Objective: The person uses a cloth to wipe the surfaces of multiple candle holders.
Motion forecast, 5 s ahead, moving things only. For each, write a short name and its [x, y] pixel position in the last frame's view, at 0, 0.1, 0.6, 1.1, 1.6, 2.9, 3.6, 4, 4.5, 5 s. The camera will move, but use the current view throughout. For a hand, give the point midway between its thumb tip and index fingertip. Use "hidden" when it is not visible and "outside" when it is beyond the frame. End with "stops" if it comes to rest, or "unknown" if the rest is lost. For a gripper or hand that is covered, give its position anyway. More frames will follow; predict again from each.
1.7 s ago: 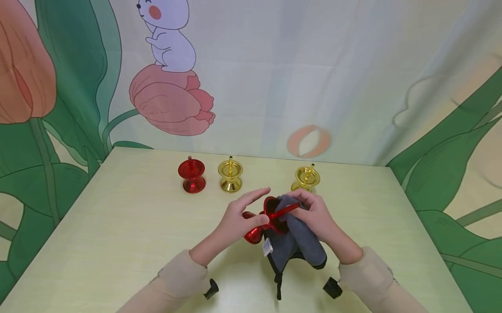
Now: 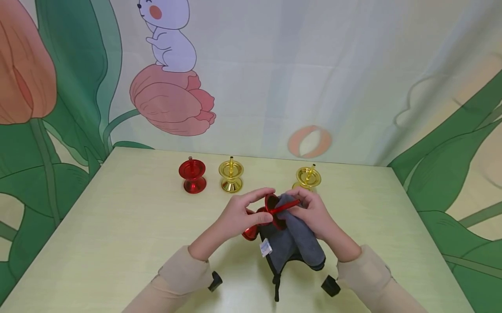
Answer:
red candle holder: [265, 219] [264, 221] [267, 208] [267, 216] [267, 204] [267, 224] [256, 207] [254, 200] [254, 200] [258, 206]
gray cleaning cloth: [295, 238] [296, 238] [292, 235] [299, 235] [294, 233] [296, 223] [288, 216] [283, 221] [276, 228] [280, 227]
left hand: [273, 199] [272, 198] [268, 194] [274, 204] [268, 192] [274, 211] [259, 190] [254, 183] [255, 184] [258, 192]
right hand: [281, 199] [280, 200] [282, 193] [281, 199] [284, 193] [281, 192] [290, 190] [284, 200] [278, 203] [278, 199]

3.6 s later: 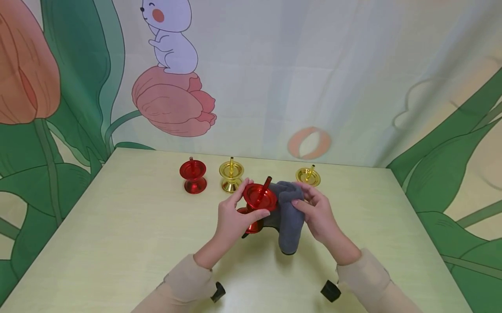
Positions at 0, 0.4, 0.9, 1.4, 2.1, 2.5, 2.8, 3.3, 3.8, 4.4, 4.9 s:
red candle holder: [256, 206] [254, 200] [254, 200] [258, 205] [265, 210] [266, 212] [268, 208] [267, 207] [270, 209] [271, 214] [272, 204]
gray cleaning cloth: [288, 216] [282, 220] [276, 227] [280, 226] [286, 229] [289, 229] [291, 231] [291, 229] [294, 228] [296, 229] [294, 224]
left hand: [259, 190] [255, 183] [256, 184] [258, 192] [262, 190] [263, 190] [260, 188] [266, 193] [263, 190] [264, 191] [270, 193]
right hand: [289, 190] [284, 199] [278, 203] [278, 199] [280, 197] [282, 197] [285, 197] stops

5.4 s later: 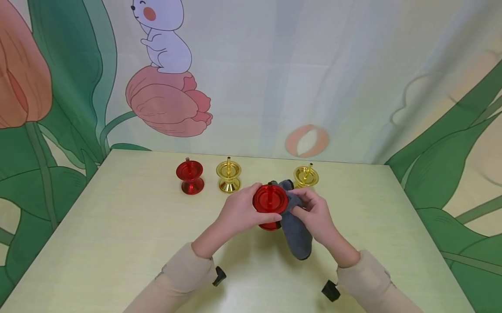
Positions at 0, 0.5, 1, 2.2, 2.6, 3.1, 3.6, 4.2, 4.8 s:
red candle holder: [270, 205] [274, 221] [273, 208] [267, 180] stops
gray cleaning cloth: [295, 225] [303, 229] [304, 222] [316, 218] [317, 219] [317, 220] [325, 219] [343, 219] [349, 219]
left hand: [272, 200] [277, 213] [273, 199] [267, 174] [267, 176] [266, 175] [274, 166] [303, 167] [307, 178]
right hand: [286, 196] [289, 203] [300, 195] [316, 193] [317, 194] [318, 195] [326, 194] [345, 193] [352, 195]

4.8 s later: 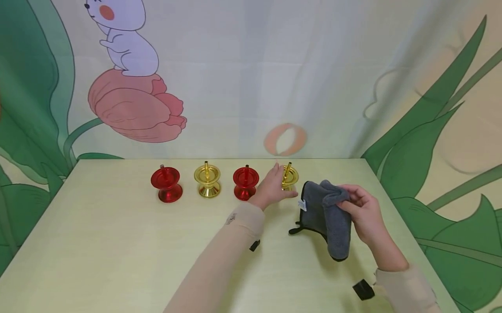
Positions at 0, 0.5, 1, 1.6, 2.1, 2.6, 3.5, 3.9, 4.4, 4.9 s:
gold candle holder: [288, 178] [288, 179] [290, 183] [290, 184] [291, 191] [286, 198] [285, 207] [283, 209] [276, 209] [274, 211]
gray cleaning cloth: [328, 217] [328, 217] [331, 218] [333, 219] [334, 218] [331, 211] [308, 215] [306, 219] [302, 216] [304, 202]
left hand: [287, 177] [285, 176] [288, 179] [287, 178] [289, 184] [286, 190] [287, 201] [287, 201] [281, 199] [280, 202]
right hand: [330, 192] [330, 192] [333, 193] [336, 193] [337, 193] [334, 185] [301, 188] [303, 189] [303, 188] [307, 177]

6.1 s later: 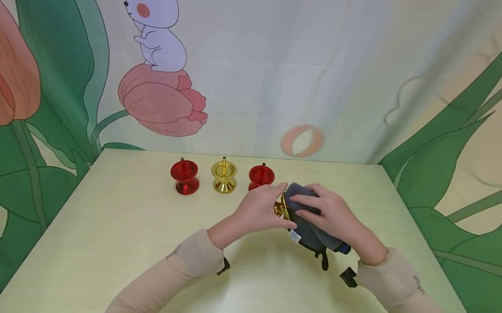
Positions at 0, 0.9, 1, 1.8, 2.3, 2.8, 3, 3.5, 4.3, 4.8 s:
gold candle holder: [280, 208] [278, 207] [278, 207] [278, 207] [275, 207] [276, 207] [272, 207] [268, 209] [264, 211] [263, 208]
gray cleaning cloth: [312, 225] [311, 228] [311, 228] [309, 230] [306, 231] [300, 229] [302, 230] [296, 232] [296, 234] [295, 226]
left hand: [289, 201] [287, 202] [288, 203] [288, 204] [284, 201] [280, 203] [280, 203] [277, 207] [275, 209] [270, 204]
right hand: [290, 203] [291, 204] [291, 204] [290, 202] [287, 201] [283, 199] [283, 201] [279, 205] [277, 208] [284, 195]

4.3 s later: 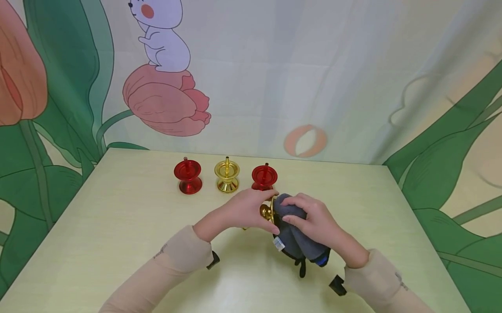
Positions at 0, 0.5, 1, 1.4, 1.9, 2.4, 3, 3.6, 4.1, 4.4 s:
gold candle holder: [267, 211] [266, 208] [264, 202] [265, 202] [265, 206] [267, 214] [267, 223] [268, 225] [272, 214] [271, 211]
gray cleaning cloth: [299, 234] [298, 227] [301, 219] [297, 226] [296, 226] [296, 229] [298, 234] [301, 235] [298, 232] [296, 233]
left hand: [278, 209] [273, 204] [271, 198] [274, 197] [274, 202] [276, 206] [277, 204] [277, 204] [277, 197] [280, 203]
right hand: [280, 208] [287, 195] [296, 187] [285, 197] [282, 198] [284, 198] [284, 201] [287, 202] [289, 197] [287, 197]

